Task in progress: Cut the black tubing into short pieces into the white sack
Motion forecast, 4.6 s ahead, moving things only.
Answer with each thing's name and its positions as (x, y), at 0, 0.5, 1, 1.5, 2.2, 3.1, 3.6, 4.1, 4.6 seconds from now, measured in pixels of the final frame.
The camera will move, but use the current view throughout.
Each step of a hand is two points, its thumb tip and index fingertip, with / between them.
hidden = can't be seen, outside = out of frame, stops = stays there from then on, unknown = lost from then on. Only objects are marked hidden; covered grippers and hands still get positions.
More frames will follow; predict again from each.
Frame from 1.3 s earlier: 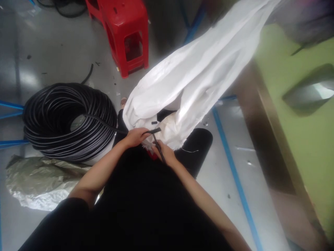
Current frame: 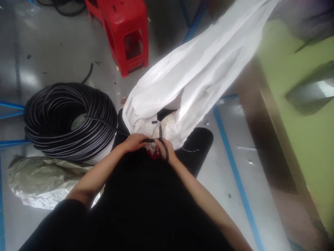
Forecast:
left hand: (148, 144)/(150, 139) (148, 134)/(147, 137) (150, 138)/(149, 140) (152, 144)/(151, 144) (149, 130)/(148, 134) (152, 137)/(151, 139) (136, 141)/(135, 140) unknown
right hand: (155, 139)/(156, 144) (152, 146)/(153, 144) (152, 145)/(155, 150) (153, 141)/(154, 145) (154, 145)/(154, 141) (153, 144)/(157, 150) (150, 139)/(152, 144) (165, 141)/(163, 142) (172, 139)/(168, 140)

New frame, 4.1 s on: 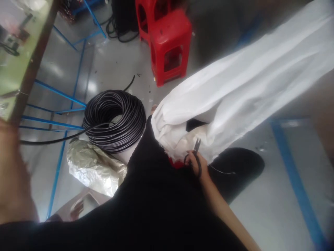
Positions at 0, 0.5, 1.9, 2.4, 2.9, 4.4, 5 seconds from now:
right hand: (190, 151)/(187, 152) (199, 150)/(194, 151) (180, 150)/(180, 150) (179, 148)/(179, 153) (181, 145)/(180, 153) (179, 150)/(182, 159) (180, 150)/(179, 156)

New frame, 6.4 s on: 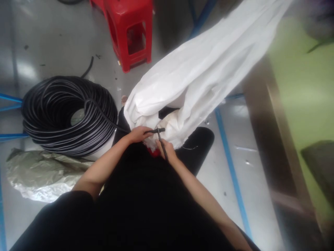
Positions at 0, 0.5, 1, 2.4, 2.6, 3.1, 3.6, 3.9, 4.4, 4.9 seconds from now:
right hand: (156, 140)/(159, 147) (159, 136)/(159, 142) (162, 135)/(160, 138) (156, 139)/(158, 146) (157, 136)/(157, 142) (161, 133)/(161, 137) (152, 142)/(154, 142) (153, 142)/(155, 147) (156, 138)/(157, 143) (159, 137)/(158, 139)

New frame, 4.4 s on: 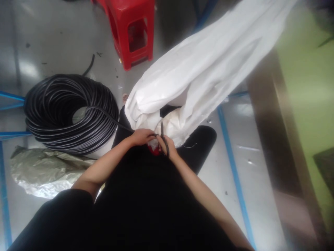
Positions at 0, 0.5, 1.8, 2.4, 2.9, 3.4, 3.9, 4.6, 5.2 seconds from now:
left hand: (155, 137)/(154, 137) (151, 130)/(151, 131) (156, 140)/(158, 133) (150, 129)/(151, 130) (152, 132)/(151, 134) (153, 135)/(153, 135) (152, 134)/(152, 134) (153, 132)/(153, 134) (155, 139)/(158, 131)

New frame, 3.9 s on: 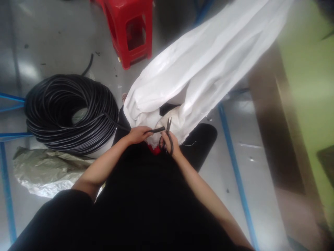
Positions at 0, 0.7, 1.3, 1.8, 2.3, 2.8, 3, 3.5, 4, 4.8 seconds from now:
left hand: (151, 133)/(152, 133) (153, 131)/(152, 133) (155, 138)/(158, 130) (150, 129)/(151, 130) (153, 131)/(153, 132) (153, 132)/(153, 133) (156, 138)/(158, 132) (150, 128)/(150, 128) (153, 131)/(153, 132) (153, 133)/(155, 132)
right hand: (162, 132)/(161, 136) (154, 139)/(154, 143) (156, 136)/(156, 140) (159, 135)/(158, 137) (154, 139)/(154, 141) (157, 136)/(158, 143) (157, 135)/(157, 140) (157, 137)/(157, 138) (154, 139)/(155, 142) (157, 136)/(158, 142)

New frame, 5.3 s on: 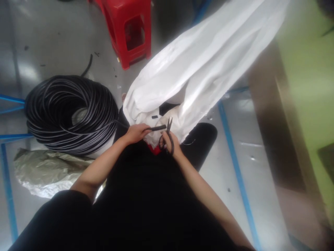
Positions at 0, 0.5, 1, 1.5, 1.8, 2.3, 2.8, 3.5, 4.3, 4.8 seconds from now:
left hand: (150, 130)/(150, 130) (153, 130)/(152, 131) (152, 130)/(152, 131) (152, 135)/(153, 134) (150, 126)/(150, 128) (153, 131)/(153, 132) (152, 131)/(153, 132) (149, 130)/(150, 130) (152, 131)/(152, 131) (154, 137)/(156, 134)
right hand: (163, 131)/(161, 136) (155, 138)/(155, 137) (156, 138)/(158, 145) (162, 131)/(163, 137) (159, 136)/(157, 136) (154, 139)/(154, 140) (156, 137)/(157, 144) (163, 132)/(160, 136) (155, 138)/(157, 144) (158, 133)/(159, 138)

